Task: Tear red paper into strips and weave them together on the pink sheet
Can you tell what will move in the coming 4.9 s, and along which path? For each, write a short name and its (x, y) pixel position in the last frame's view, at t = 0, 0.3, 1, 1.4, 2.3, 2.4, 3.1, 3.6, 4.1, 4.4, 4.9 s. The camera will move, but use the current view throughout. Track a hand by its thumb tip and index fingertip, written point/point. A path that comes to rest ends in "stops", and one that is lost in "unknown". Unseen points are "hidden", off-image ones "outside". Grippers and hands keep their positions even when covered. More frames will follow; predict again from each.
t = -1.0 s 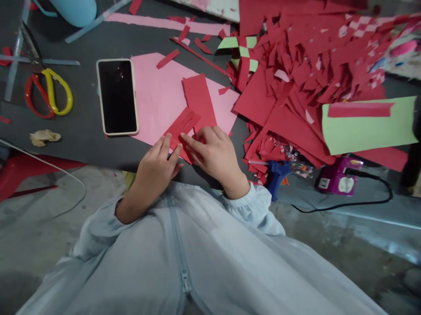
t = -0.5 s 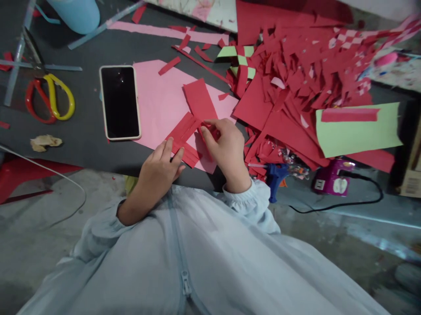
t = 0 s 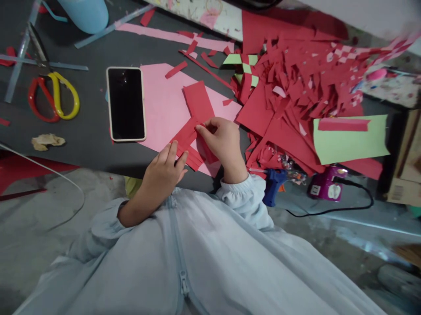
right hand: (197, 126)/(201, 131) (197, 125)/(199, 130) (198, 124)/(199, 129) (200, 120)/(199, 116) (193, 120)/(193, 124) (192, 119)/(190, 124) (191, 121)/(192, 125) (207, 114)/(206, 124) (194, 122)/(199, 127) (194, 122)/(198, 127) (199, 122)/(207, 133)

